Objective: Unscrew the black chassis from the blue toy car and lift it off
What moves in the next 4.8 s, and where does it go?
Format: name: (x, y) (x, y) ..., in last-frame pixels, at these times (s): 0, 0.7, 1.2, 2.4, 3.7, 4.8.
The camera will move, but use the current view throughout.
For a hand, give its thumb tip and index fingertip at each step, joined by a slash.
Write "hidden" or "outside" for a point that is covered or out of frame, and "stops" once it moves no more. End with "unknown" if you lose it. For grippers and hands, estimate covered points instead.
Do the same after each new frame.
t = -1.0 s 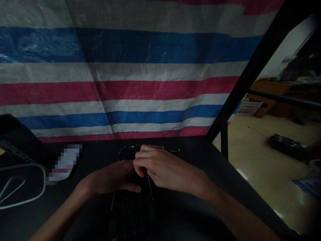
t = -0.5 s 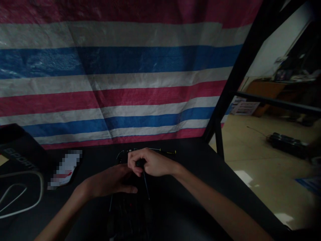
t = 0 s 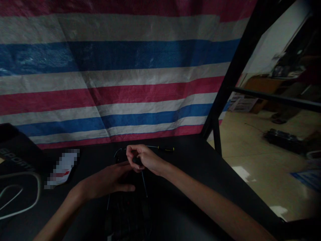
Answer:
large black-handled screwdriver: (137, 161) (161, 174) (157, 182) (156, 183) (156, 183) (166, 161)
left hand: (135, 189)/(142, 172) (141, 181)/(145, 176) (143, 180)/(142, 178) (143, 178)/(141, 176) (144, 174)/(144, 174) (148, 162)/(148, 161)
right hand: (134, 164)/(131, 159) (151, 160)/(149, 160) (147, 170)/(145, 169) (147, 171)/(144, 170) (147, 171)/(145, 170) (159, 152)/(157, 157)

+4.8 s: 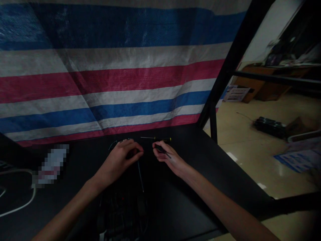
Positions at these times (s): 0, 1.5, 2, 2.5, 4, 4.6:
blue toy car with black chassis: (123, 189) (127, 164) (129, 165) (123, 175) (121, 190) (121, 192)
large black-handled screwdriver: (163, 151) hidden hidden hidden (99, 166) (97, 169)
left hand: (143, 153)/(144, 153) (111, 168)/(115, 154) (113, 169)/(114, 153) (109, 163)/(109, 150) (105, 166)/(109, 147) (105, 167)/(109, 147)

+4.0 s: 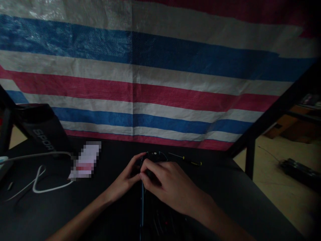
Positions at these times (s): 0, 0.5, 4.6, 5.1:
large black-handled screwdriver: (151, 176) (148, 178) (153, 180) (153, 185)
right hand: (143, 178)/(141, 178) (143, 180)/(139, 178) (149, 179)/(143, 176) (144, 184)/(141, 179)

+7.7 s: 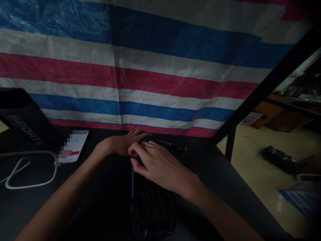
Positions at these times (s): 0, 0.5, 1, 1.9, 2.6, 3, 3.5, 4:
left hand: (135, 154)/(150, 145) (138, 157)/(152, 151) (139, 160)/(154, 148) (138, 158)/(152, 150) (137, 156)/(151, 149) (138, 159)/(151, 151) (137, 154)/(150, 149) (136, 156)/(148, 150)
right hand: (132, 162)/(130, 156) (136, 164)/(131, 157) (136, 162)/(133, 161) (135, 161)/(132, 160) (137, 164)/(130, 156) (136, 162)/(128, 153) (130, 161)/(127, 157) (139, 162)/(130, 162)

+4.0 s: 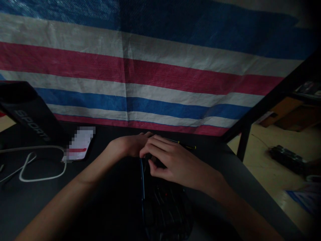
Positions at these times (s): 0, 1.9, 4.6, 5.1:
right hand: (151, 162)/(142, 163) (140, 159)/(139, 159) (152, 161)/(155, 157) (148, 148)/(142, 154)

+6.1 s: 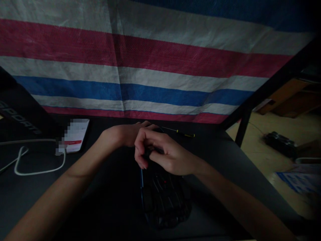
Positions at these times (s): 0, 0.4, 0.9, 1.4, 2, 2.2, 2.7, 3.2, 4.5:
large black-handled screwdriver: (149, 153) (149, 142) (143, 141) (133, 148) (179, 130) (186, 146) (181, 147) (188, 163) hidden
left hand: (148, 149)/(158, 140) (139, 148)/(152, 138) (146, 150)/(145, 134) (148, 149)/(147, 136) (149, 148)/(142, 126) (148, 148)/(145, 130) (148, 150)/(149, 137) (147, 152)/(151, 140) (146, 147)/(148, 140)
right hand: (149, 159)/(143, 158) (145, 144)/(144, 149) (135, 123)/(133, 126) (137, 111)/(122, 120) (170, 105)/(164, 111) (180, 127)/(177, 128) (174, 142)/(169, 141) (162, 131)/(163, 128) (139, 137)/(150, 123)

